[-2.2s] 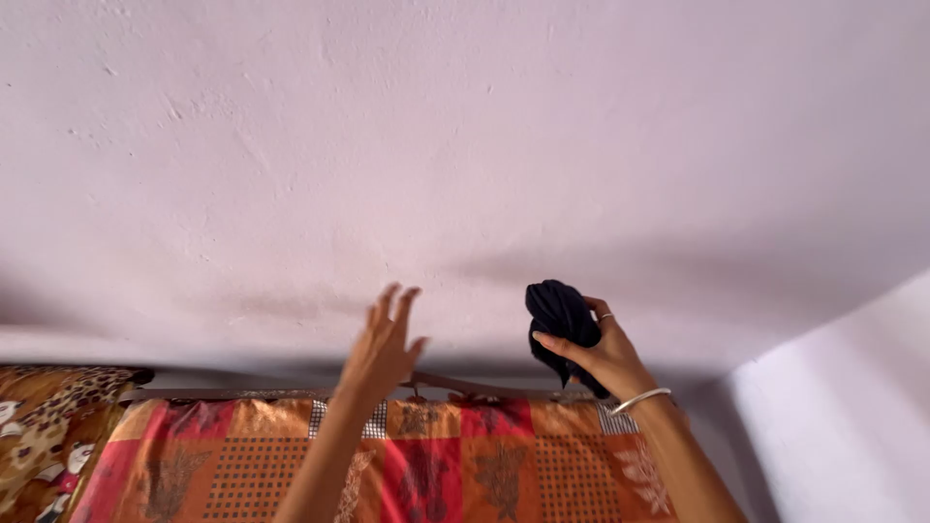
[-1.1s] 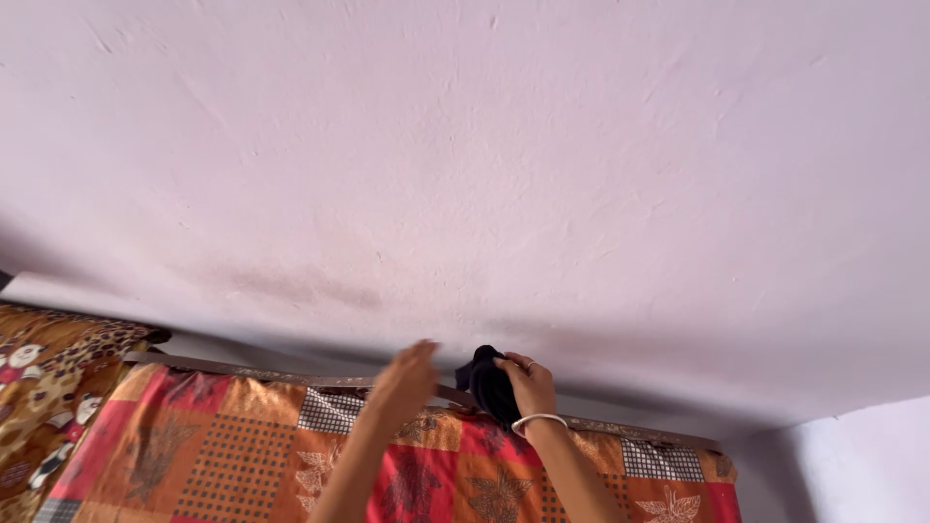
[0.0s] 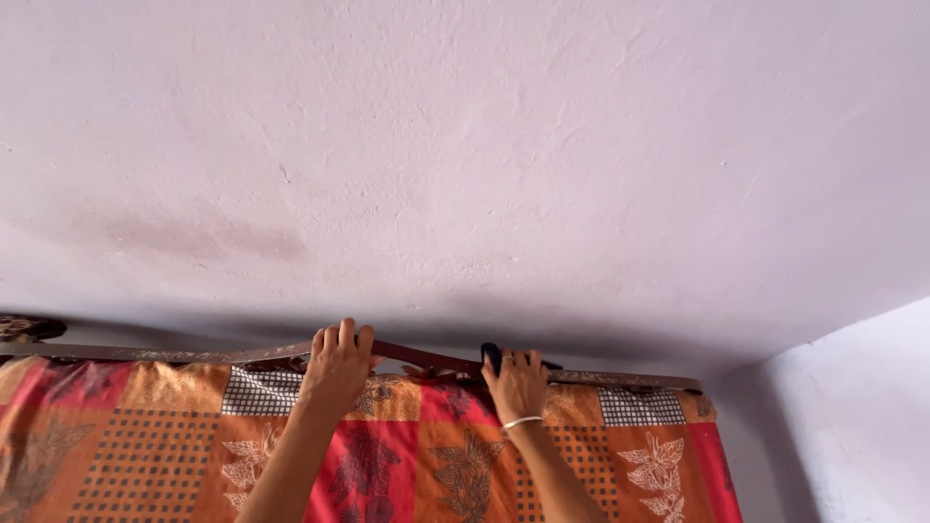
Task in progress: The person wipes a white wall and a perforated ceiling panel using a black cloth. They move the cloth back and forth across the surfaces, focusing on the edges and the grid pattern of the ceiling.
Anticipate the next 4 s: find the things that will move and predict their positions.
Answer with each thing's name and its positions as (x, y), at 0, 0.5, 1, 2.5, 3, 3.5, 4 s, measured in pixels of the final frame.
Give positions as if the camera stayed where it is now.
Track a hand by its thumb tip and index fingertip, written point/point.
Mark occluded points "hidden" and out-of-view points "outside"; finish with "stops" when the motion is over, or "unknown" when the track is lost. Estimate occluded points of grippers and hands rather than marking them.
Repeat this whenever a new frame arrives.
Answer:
black cloth: (493, 357) (443, 353) (546, 362) (670, 358) (516, 363) (588, 359) (322, 349)
left hand: (384, 358)/(364, 335) (393, 343)/(363, 337) (448, 379)/(431, 359) (454, 377)/(437, 372) (456, 376)/(438, 370) (445, 378)/(440, 358) (299, 382)/(282, 345)
right hand: (483, 359)/(503, 349) (435, 350)/(444, 347) (544, 370)/(563, 357) (664, 358)/(682, 364) (507, 375)/(528, 356) (577, 356)/(598, 363) (313, 349)/(334, 344)

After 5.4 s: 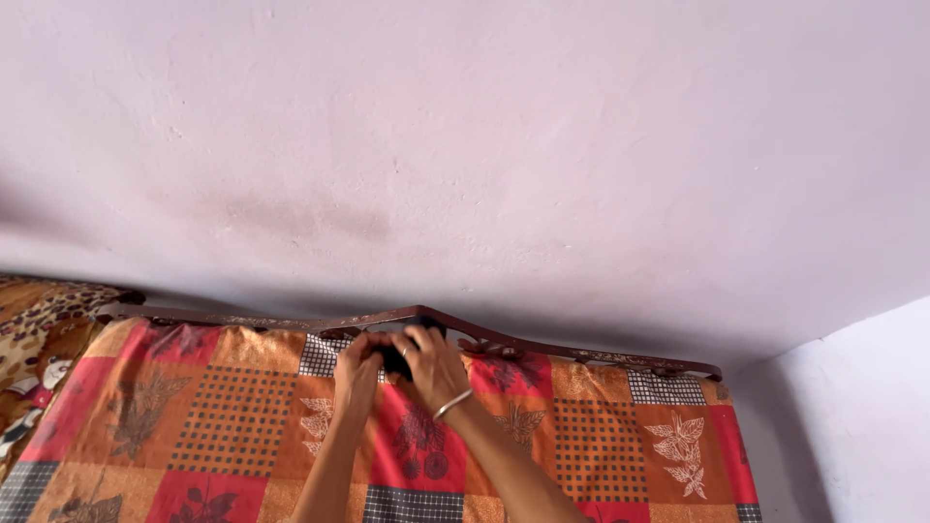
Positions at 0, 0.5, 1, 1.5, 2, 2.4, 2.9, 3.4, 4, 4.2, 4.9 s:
black cloth: (398, 353) (443, 349) (455, 341) (444, 348) (454, 324) (455, 329) (443, 326) (481, 354) (513, 375) (474, 364) (439, 309)
left hand: (379, 356)/(389, 339) (434, 337)/(420, 331) (445, 310)/(425, 332) (433, 327)/(417, 330) (436, 330)/(423, 341) (437, 337)/(424, 345) (431, 340)/(424, 350) (442, 336)/(429, 345) (502, 358)/(498, 363) (461, 353)/(451, 351) (441, 323)/(436, 297)
right hand: (406, 359)/(395, 333) (437, 366)/(451, 331) (450, 373)/(461, 331) (447, 372)/(453, 338) (444, 379)/(455, 342) (466, 374)/(459, 349) (453, 384)/(446, 334) (446, 391)/(457, 337) (512, 373)/(522, 358) (468, 366)/(486, 348) (456, 308)/(455, 292)

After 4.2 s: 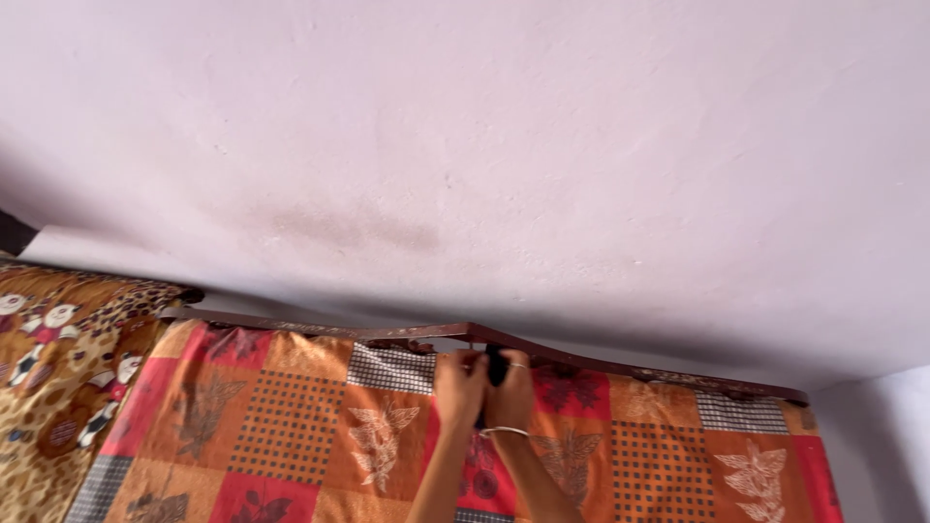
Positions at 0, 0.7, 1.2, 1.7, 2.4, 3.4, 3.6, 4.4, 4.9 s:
black cloth: (496, 368) (462, 312) (342, 313) (357, 329) (300, 311) (198, 290) (203, 294) (260, 306) (392, 325)
left hand: (483, 356)/(473, 353) (464, 326)/(459, 299) (362, 326)/(360, 302) (388, 338)/(382, 320) (335, 320)/(324, 307) (202, 287)/(193, 289) (198, 286)/(193, 290) (310, 318)/(301, 306) (449, 325)/(429, 310)
right hand: (490, 370)/(508, 352) (479, 311)/(478, 294) (432, 314)/(469, 338) (441, 329)/(476, 356) (353, 333)/(377, 331) (256, 312)/(282, 322) (254, 306)/(279, 315) (283, 299)/(306, 280) (384, 295)/(393, 293)

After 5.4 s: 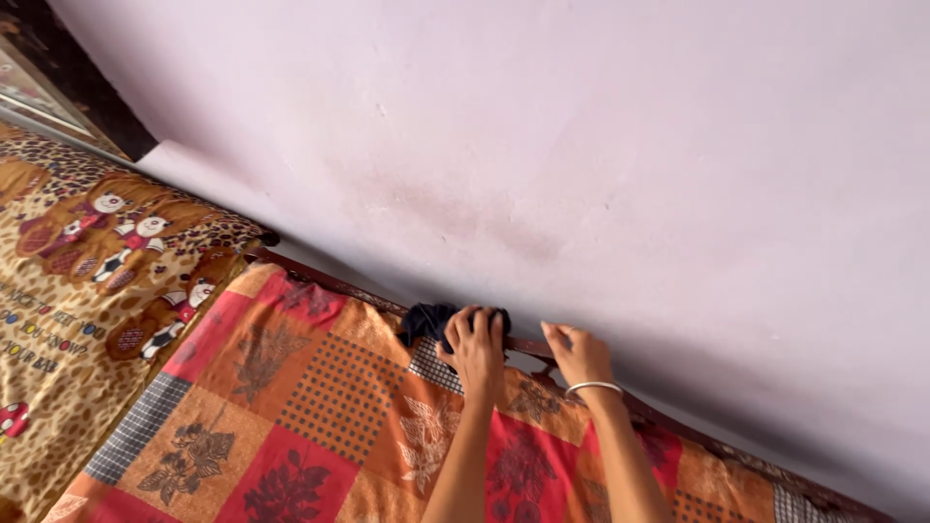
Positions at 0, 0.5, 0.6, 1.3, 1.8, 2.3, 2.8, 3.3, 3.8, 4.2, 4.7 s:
black cloth: (440, 323) (495, 355) (510, 350) (582, 359) (674, 409) (774, 432) (817, 445) (750, 402) (929, 447) outside outside
left hand: (497, 320)/(490, 311) (603, 366)/(605, 338) (619, 375)/(623, 343) (570, 323)/(565, 324) (632, 383)/(619, 361) (657, 404)/(642, 360) (641, 398)/(634, 383) (670, 421)/(687, 347) (853, 410)/(837, 379) outside outside
right hand: (543, 320)/(549, 329) (609, 325)/(590, 318) (636, 323)/(611, 318) (615, 382)/(614, 364) (700, 417)/(706, 411) (780, 431)/(790, 425) (808, 439)/(814, 437) (794, 376)/(762, 377) outside outside outside

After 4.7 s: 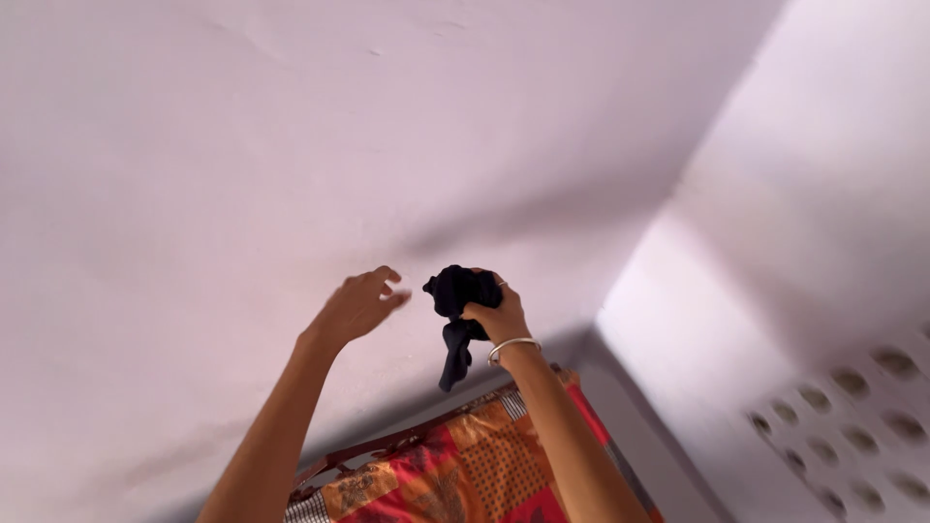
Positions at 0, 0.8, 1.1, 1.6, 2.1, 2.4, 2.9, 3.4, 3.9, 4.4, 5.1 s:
black cloth: (461, 298) (542, 335) (591, 344) (664, 343) (798, 290) (856, 275) outside outside outside outside outside
left hand: (406, 289)/(391, 286) (516, 364)/(528, 298) (557, 346)/(577, 305) (599, 331)/(636, 292) (719, 261)/(779, 223) (727, 235)/(745, 219) outside/(925, 210) outside outside outside outside
right hand: (464, 312)/(467, 276) (545, 349)/(557, 328) (592, 361)/(598, 335) (676, 342)/(673, 324) (851, 259)/(837, 264) outside outside outside outside outside outside

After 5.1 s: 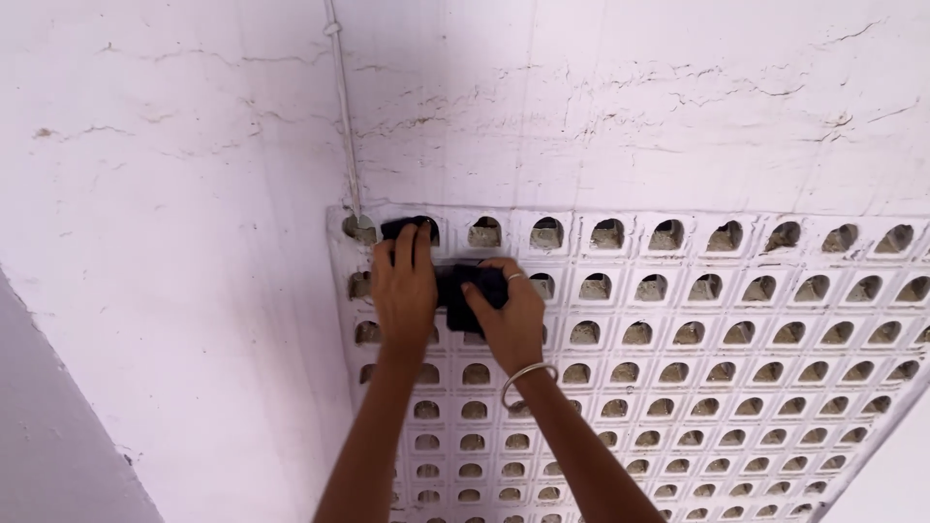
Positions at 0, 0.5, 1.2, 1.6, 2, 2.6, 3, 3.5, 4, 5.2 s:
black cloth: (459, 289) (437, 281) (458, 290) (458, 288) (481, 281) (513, 288) (523, 246) (517, 265) (518, 269) (465, 280)
left hand: (424, 258)/(423, 223) (389, 253)/(394, 230) (412, 258)/(407, 230) (428, 269)/(408, 227) (447, 238)/(435, 232) (493, 263)/(487, 225) (501, 240)/(490, 203) (495, 249)/(481, 218) (471, 262)/(473, 237) (440, 260)/(427, 212)
right hand: (467, 285)/(484, 269) (462, 268)/(478, 250) (472, 273)/(484, 255) (474, 275)/(485, 255) (481, 273)/(490, 252) (531, 277)/(546, 261) (533, 246)/(566, 198) (519, 286)/(538, 218) (519, 294)/(545, 215) (477, 288)/(498, 209)

